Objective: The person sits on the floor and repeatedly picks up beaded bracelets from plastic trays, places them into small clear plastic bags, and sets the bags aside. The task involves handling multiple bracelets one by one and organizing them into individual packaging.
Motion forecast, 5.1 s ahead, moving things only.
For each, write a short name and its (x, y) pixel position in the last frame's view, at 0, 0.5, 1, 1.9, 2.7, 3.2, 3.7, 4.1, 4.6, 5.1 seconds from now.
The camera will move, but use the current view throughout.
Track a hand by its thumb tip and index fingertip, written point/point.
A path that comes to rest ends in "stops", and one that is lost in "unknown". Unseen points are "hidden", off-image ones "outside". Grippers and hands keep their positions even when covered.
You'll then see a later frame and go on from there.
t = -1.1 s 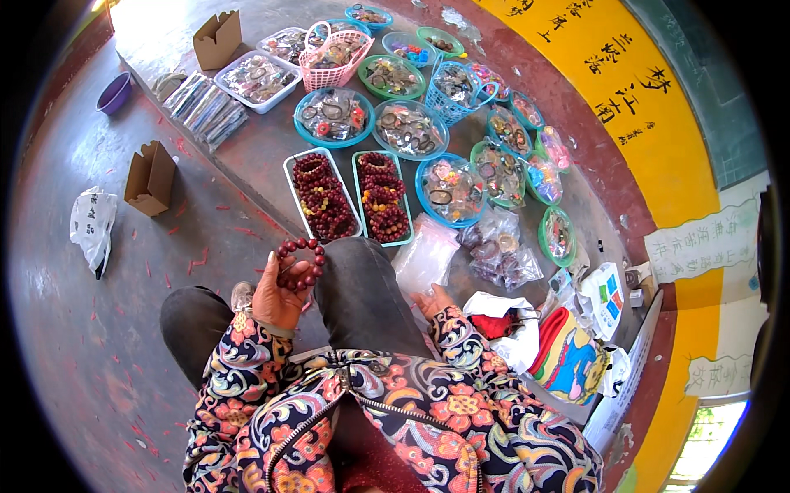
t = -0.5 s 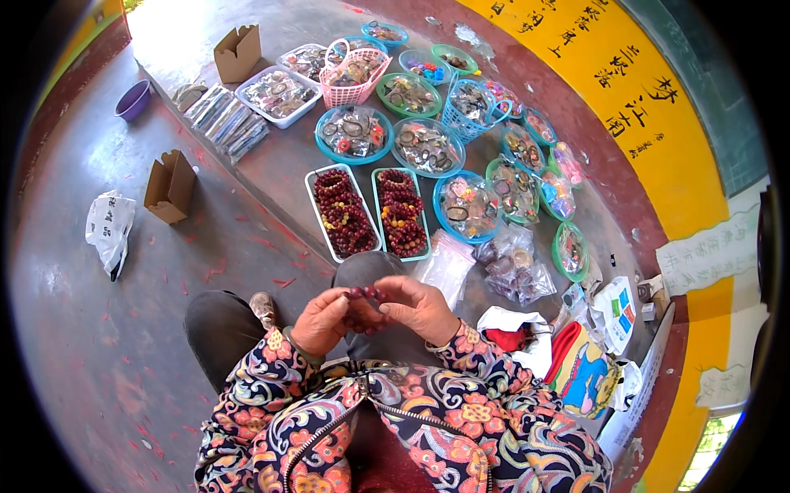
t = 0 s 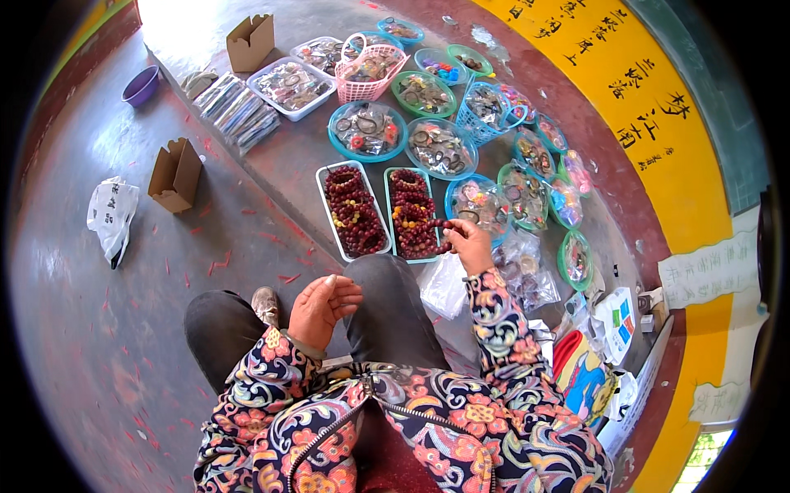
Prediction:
dark red beaded bracelet: (437, 237) (416, 233) (417, 237) (417, 237) hidden hidden hidden hidden hidden hidden
dark red beaded bracelet: (495, 257) (495, 257) (495, 257) (497, 260) (488, 259) (398, 283) (397, 283) (351, 303) (348, 307) (340, 279)
small clear plastic bag: (506, 253) (506, 253) (506, 253) (508, 257) (482, 265) (374, 291) (371, 291) (347, 317) (345, 319) (473, 263)
right hand: (445, 232)/(445, 227) (428, 229)/(426, 221) (475, 268)/(473, 265) (505, 278)/(508, 273) (511, 257)/(492, 237) (432, 252)/(413, 253) (438, 248)/(434, 254) (413, 263)/(415, 268) (426, 247)/(425, 249) (515, 228)/(508, 232)

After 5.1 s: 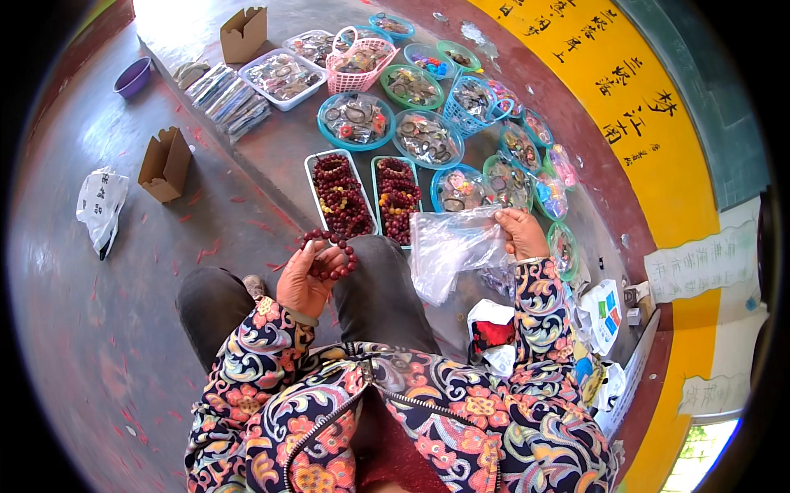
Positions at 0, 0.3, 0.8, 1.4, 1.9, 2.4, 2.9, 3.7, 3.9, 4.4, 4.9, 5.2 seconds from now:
dark red beaded bracelet: (328, 255) (324, 257) (326, 258) (321, 261) (321, 263) (327, 264) (348, 263) (406, 181) (395, 177) (397, 175) hidden hidden
small clear plastic bag: (459, 240) (488, 215) (443, 258) (444, 253) (441, 251) (436, 259) stops
left hand: (308, 245)/(321, 249) (307, 246)/(320, 250) (309, 245)/(321, 249) (302, 249)/(316, 250) (301, 253)/(318, 252) (308, 251)/(326, 250) (326, 252)/(346, 252) (318, 256)/(330, 254) (320, 258)/(332, 256) (326, 255)/(339, 256) (281, 264)/(290, 236) (258, 252)/(295, 228)
right hand: (500, 212)/(493, 217) (497, 235)/(498, 231) (423, 281)/(427, 280) (421, 262)/(436, 244) (412, 268)/(427, 249) (412, 266)/(426, 248) (396, 246)/(392, 225) (417, 171)/(417, 172) (414, 164)/(412, 166) (419, 180)/(415, 187) (307, 258)/(299, 219) (311, 257)/(303, 229)

